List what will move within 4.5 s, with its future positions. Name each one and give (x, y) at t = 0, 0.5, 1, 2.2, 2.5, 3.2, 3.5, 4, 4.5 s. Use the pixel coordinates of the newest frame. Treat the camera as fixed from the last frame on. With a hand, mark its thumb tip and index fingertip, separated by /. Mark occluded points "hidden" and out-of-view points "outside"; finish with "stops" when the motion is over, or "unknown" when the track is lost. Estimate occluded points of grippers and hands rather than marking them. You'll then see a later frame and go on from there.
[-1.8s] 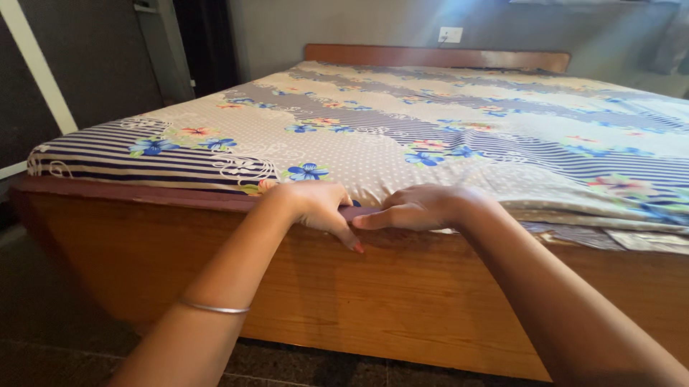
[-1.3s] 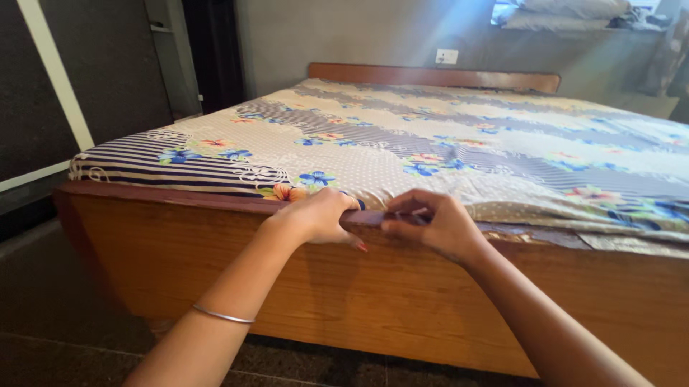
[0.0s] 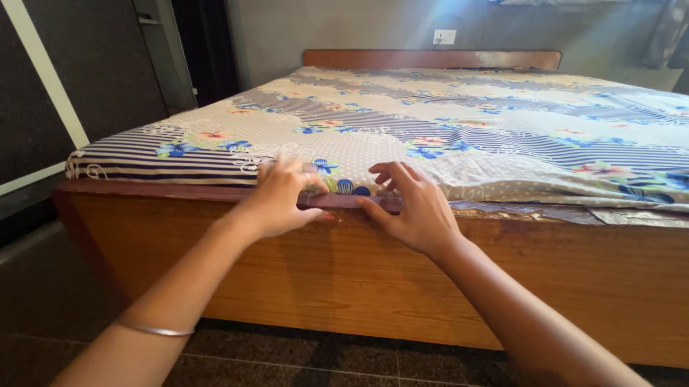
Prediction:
floral and striped bedsheet: (404, 125) (402, 121) (399, 121) (382, 126) (380, 119) (432, 113) (444, 110) (463, 118) (447, 123)
left hand: (330, 217)/(323, 188) (358, 235)/(354, 200) (370, 219)/(368, 177) (406, 185)/(409, 170) (409, 197)/(414, 192) (427, 176)/(422, 175) (439, 195)/(433, 189) (450, 198)/(443, 188) (460, 199)/(469, 184)
right hand: (357, 207)/(374, 172) (358, 224)/(384, 205) (370, 210)/(381, 181) (405, 201)/(405, 186) (415, 197)/(419, 192) (439, 195)/(438, 184) (448, 195)/(446, 196) (493, 209)/(468, 195) (475, 214)/(476, 197)

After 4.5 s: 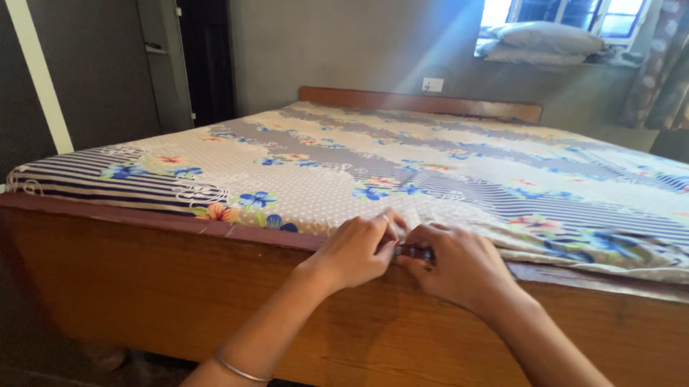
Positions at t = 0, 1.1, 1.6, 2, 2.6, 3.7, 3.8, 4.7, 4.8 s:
floral and striped bedsheet: (382, 164) (374, 165) (377, 168) (379, 168) (368, 162) (365, 160) (370, 163) stops
left hand: (391, 243)/(404, 228) (374, 269)/(361, 250) (366, 290)/(364, 259) (369, 293)/(371, 254) (342, 279)/(334, 244) (363, 238)/(355, 202) (357, 231)/(350, 199) (370, 193)/(373, 183) (379, 194)/(371, 180)
right hand: (405, 261)/(410, 242) (383, 283)/(405, 242) (379, 295)/(402, 255) (376, 298)/(391, 263) (359, 271)/(378, 245) (388, 213)/(391, 206) (383, 223)/(392, 204) (386, 222)/(396, 218) (385, 207)/(401, 195)

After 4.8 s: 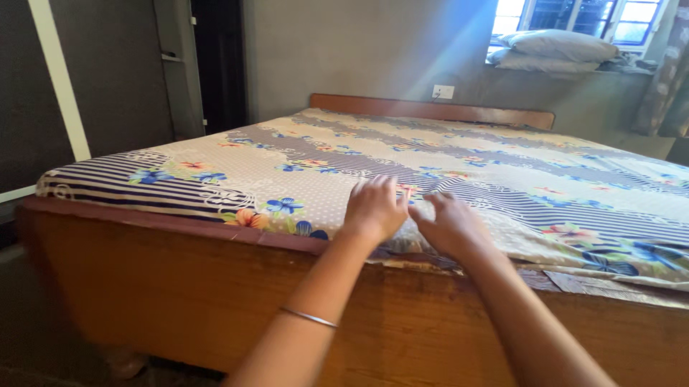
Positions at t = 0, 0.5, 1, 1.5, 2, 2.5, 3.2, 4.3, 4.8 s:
floral and striped bedsheet: (398, 169) (401, 164) (405, 168) (402, 164) (404, 162) (405, 167) (408, 170) (399, 158) (417, 162)
left hand: (404, 199)/(393, 185) (410, 240)/(413, 230) (419, 225)/(417, 226) (417, 239)/(416, 228) (426, 248)/(426, 248) (433, 252)/(417, 268) (444, 257)/(418, 258) (450, 239)/(438, 218) (446, 242)/(435, 223)
right hand: (410, 213)/(424, 200) (420, 238)/(422, 232) (433, 235)/(436, 241) (431, 234)/(435, 228) (436, 251)/(442, 247) (429, 296)/(442, 253) (432, 287)/(439, 256) (466, 236)/(471, 206) (500, 230)/(517, 250)

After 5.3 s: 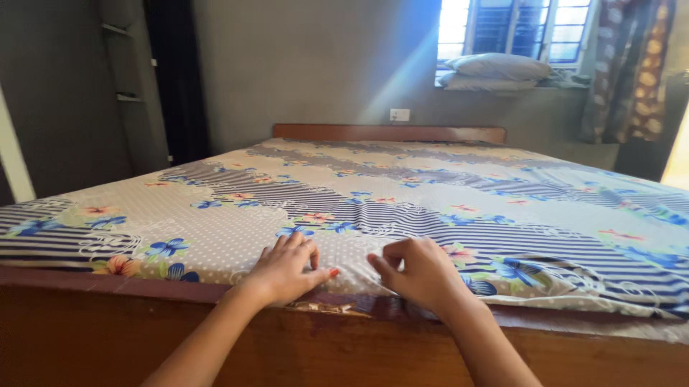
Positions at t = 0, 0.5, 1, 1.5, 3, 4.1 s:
floral and striped bedsheet: (342, 195) (356, 196) (321, 198) (320, 199) (316, 202) (314, 196)
left hand: (333, 273)/(313, 263) (368, 277)/(371, 253) (355, 281)/(370, 273) (362, 303)/(352, 297) (376, 314)/(365, 290) (380, 304)/(379, 287)
right hand: (368, 263)/(390, 272) (381, 269)/(388, 265) (385, 293)/(389, 287) (354, 332)/(363, 285) (358, 323)/(367, 293) (387, 327)/(395, 294)

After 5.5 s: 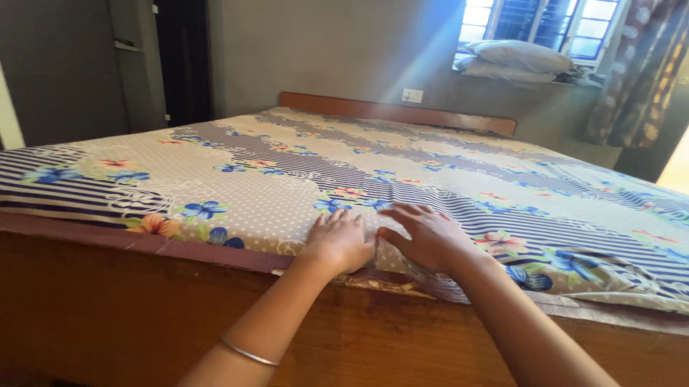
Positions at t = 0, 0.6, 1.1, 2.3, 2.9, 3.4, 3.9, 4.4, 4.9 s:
floral and striped bedsheet: (366, 173) (354, 169) (369, 167) (405, 171) (391, 179) (391, 177) (388, 175) (371, 167) (377, 170)
left hand: (379, 235)/(361, 216) (380, 234)/(367, 228) (387, 233)/(374, 225) (469, 330)/(450, 284) (485, 335)/(474, 297) (438, 311)/(414, 281) (422, 313)/(414, 291) (417, 226)/(400, 208) (485, 259)/(489, 254)
right hand: (380, 231)/(384, 207) (405, 220)/(424, 216) (446, 263)/(441, 242) (483, 314)/(478, 275) (491, 319)/(488, 307) (467, 322)/(460, 281) (438, 333)/(443, 302) (462, 239)/(463, 221) (503, 264)/(492, 257)

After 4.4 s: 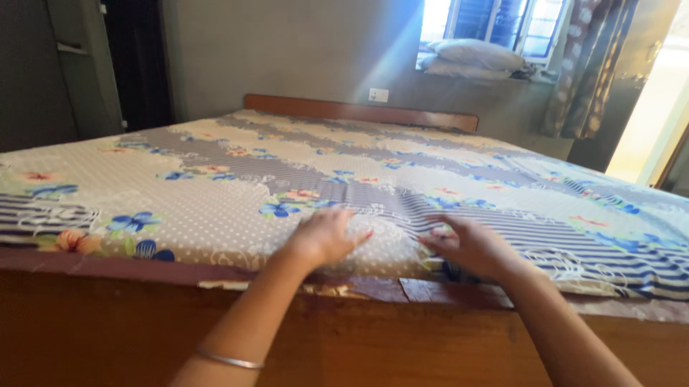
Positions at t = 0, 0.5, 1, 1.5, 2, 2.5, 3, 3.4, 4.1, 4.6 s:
floral and striped bedsheet: (328, 173) (333, 177) (379, 180) (464, 194) (434, 199) (390, 186) (408, 185) (409, 189) (392, 194) (392, 191)
left hand: (376, 232)/(361, 214) (441, 264)/(447, 257) (540, 293)/(525, 279) (541, 331)/(515, 290) (548, 323)/(503, 299) (548, 320)/(513, 297) (552, 318)/(532, 268) (550, 303)/(525, 255) (469, 328)/(438, 306) (474, 330)/(437, 304)
right hand: (422, 243)/(425, 224) (462, 267)/(451, 260) (539, 282)/(526, 275) (549, 344)/(551, 287) (536, 348)/(542, 296) (551, 336)/(546, 290) (544, 326)/(539, 280) (540, 319)/(531, 290) (504, 335)/(496, 276) (489, 330)/(514, 314)

